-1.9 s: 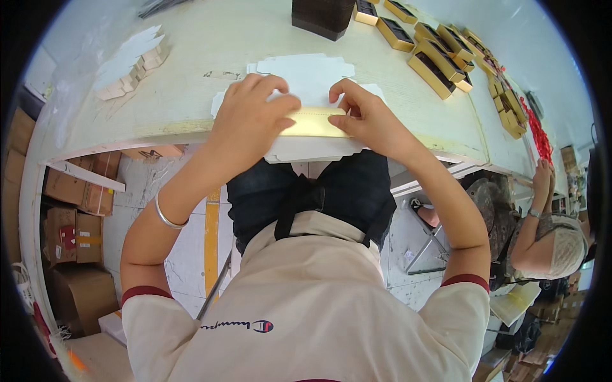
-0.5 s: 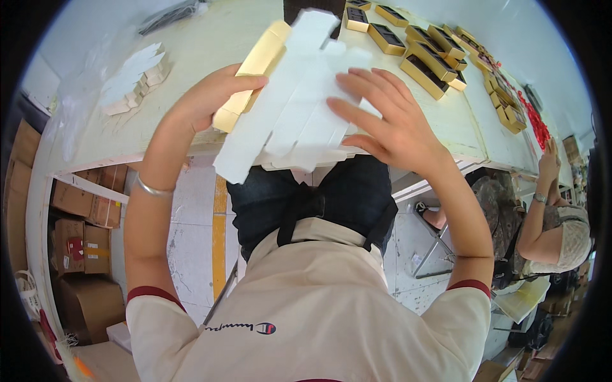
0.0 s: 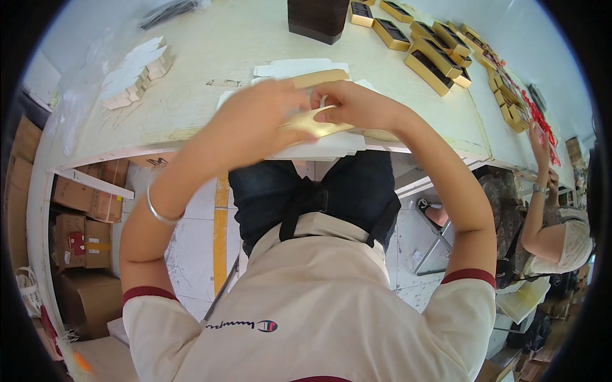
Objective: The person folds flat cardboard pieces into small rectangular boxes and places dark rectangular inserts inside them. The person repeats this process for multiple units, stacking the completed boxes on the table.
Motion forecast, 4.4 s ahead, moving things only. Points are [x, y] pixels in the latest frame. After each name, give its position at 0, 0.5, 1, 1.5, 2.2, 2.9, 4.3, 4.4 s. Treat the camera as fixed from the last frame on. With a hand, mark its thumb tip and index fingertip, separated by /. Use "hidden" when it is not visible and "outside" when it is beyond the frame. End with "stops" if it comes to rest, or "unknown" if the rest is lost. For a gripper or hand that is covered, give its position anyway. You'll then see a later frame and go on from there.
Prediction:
gold cardboard box: [306, 103] [300, 102] [284, 100] [296, 119] [298, 108] [297, 107] [314, 117] [316, 116]
left hand: [305, 133]/[299, 110] [288, 134]/[294, 125] [266, 74]/[262, 65] [278, 115]/[301, 87] [305, 148]/[303, 133] [292, 104]/[298, 120] [295, 150]/[293, 131] [295, 150]/[291, 131]
right hand: [316, 120]/[319, 114] [325, 134]/[319, 120] [310, 111]/[309, 108] [331, 123]/[310, 116] [309, 142]/[304, 118] [313, 121]/[312, 100] [355, 139]/[344, 116] [353, 143]/[342, 122]

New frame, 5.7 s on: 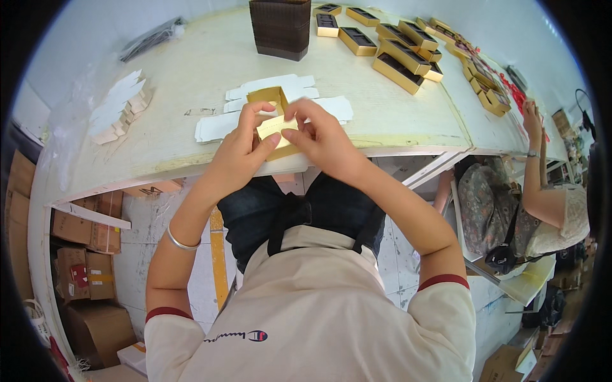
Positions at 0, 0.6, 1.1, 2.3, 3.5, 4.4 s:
gold cardboard box: [274, 119] [277, 118] [266, 125] [263, 124] [276, 136] [269, 134]
dark rectangular insert: hidden hidden hidden outside [275, 127] [269, 130]
left hand: [273, 132]/[271, 116] [272, 155]/[262, 148] [250, 151]/[246, 104] [258, 150]/[243, 106] [287, 157]/[270, 105] [287, 165]/[286, 107]
right hand: [283, 135]/[287, 122] [297, 142]/[295, 131] [299, 126]/[295, 92] outside [319, 134]/[301, 115] [295, 177]/[294, 126]

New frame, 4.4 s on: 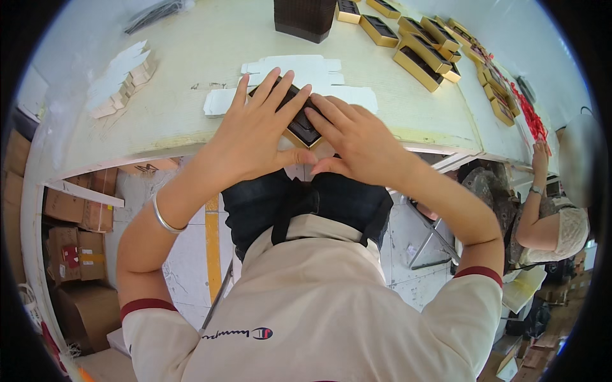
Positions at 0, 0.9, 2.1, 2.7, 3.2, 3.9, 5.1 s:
gold cardboard box: [292, 115] [387, 57] stops
dark rectangular insert: [292, 111] [388, 52] stops
gold cardboard box: hidden [294, 104] [294, 100] [288, 101] [290, 96] [281, 119] [276, 99]
left hand: [301, 150]/[307, 88] [259, 162]/[262, 111] [276, 110]/[267, 110] [286, 140]/[283, 127] [288, 98]/[281, 85] [283, 101]/[275, 92] [267, 72]/[255, 65]
right hand: [311, 163]/[314, 108] [376, 86]/[377, 56] [338, 110]/[340, 105] [317, 114]/[320, 107] [310, 103]/[315, 105] [347, 152]/[335, 128] [313, 108]/[314, 106]

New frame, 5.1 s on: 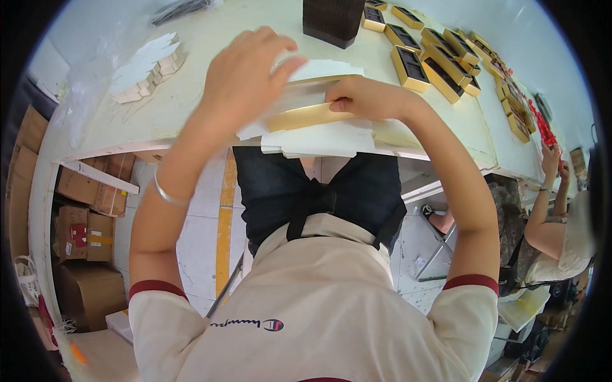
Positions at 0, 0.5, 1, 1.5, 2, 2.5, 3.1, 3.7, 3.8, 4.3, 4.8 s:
gold cardboard box: [301, 100] [310, 110] [318, 119] [314, 108] [316, 113] [313, 103] [324, 99] [329, 127] [329, 127] [321, 112] [323, 111]
left hand: [295, 73]/[284, 65] [282, 103]/[303, 72] [301, 165]/[313, 127] [321, 147]/[321, 132] [320, 135]/[311, 132] [319, 114]/[314, 111] [301, 114]/[299, 101] [305, 150]/[304, 130] [306, 150]/[303, 132] [330, 146]/[324, 138] [324, 124]/[325, 128]
right hand: [336, 112]/[337, 110] [336, 135]/[333, 121] [337, 166]/[335, 141] [321, 145]/[299, 102] [340, 169]/[324, 134] [328, 132]/[328, 115] [359, 106]/[356, 97] [362, 146]/[348, 133] [360, 151]/[348, 138] [344, 153]/[334, 136] [339, 144]/[344, 124]

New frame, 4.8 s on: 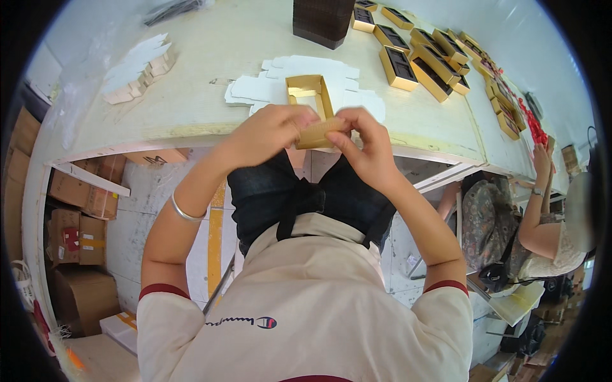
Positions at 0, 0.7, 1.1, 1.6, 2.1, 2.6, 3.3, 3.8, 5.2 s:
gold cardboard box: [312, 110] [311, 108] [311, 110] [315, 111] [318, 111] [306, 95] [306, 99] [325, 102] [310, 110]
dark rectangular insert: hidden hidden hidden hidden hidden outside [357, 49] [384, 114] [311, 105]
left hand: [313, 123]/[314, 126] [315, 143]/[304, 138] [311, 141]/[302, 138] [314, 140]/[307, 136] [324, 149]/[305, 137] [278, 123]/[271, 109] [285, 121]/[277, 84] [301, 131]/[307, 73] [318, 133]/[320, 84]
right hand: [328, 143]/[332, 122] [322, 145]/[317, 136] [315, 93]/[314, 86] [306, 90]/[305, 83] [316, 87]/[314, 83] outside outside [387, 95]/[398, 104] [332, 143]/[332, 101]

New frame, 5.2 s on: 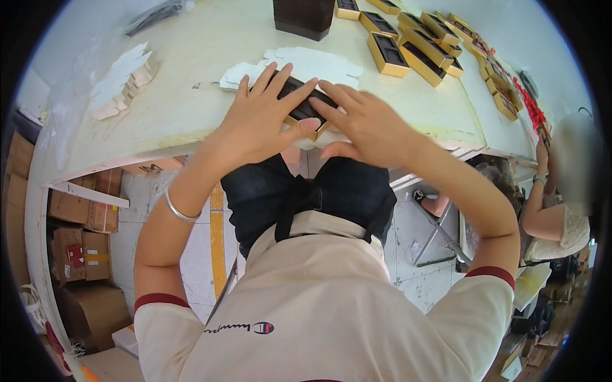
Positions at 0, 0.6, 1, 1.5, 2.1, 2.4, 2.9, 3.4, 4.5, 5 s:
gold cardboard box: [298, 105] [392, 72] [394, 51] [400, 56] stops
dark rectangular insert: [298, 99] [395, 66] [398, 48] stops
gold cardboard box: hidden [304, 93] [296, 96] [294, 97] [293, 91] [294, 84] [302, 63] [288, 99] [289, 90] [280, 104]
left hand: [308, 128]/[306, 77] [281, 151]/[287, 103] [280, 152]/[277, 109] [281, 141]/[273, 118] [282, 122]/[278, 111] [277, 105]/[274, 103] [279, 84]/[275, 69] [275, 74]/[277, 72] [281, 107]/[273, 107] [274, 105]/[281, 78]
right hand: [324, 138]/[320, 93] [401, 89]/[406, 75] [380, 84]/[383, 61] [333, 133]/[334, 121] [326, 122]/[318, 111] [320, 112]/[318, 105] [300, 62]/[307, 68] [349, 133]/[339, 113] [310, 107]/[309, 102] [300, 130]/[293, 121]

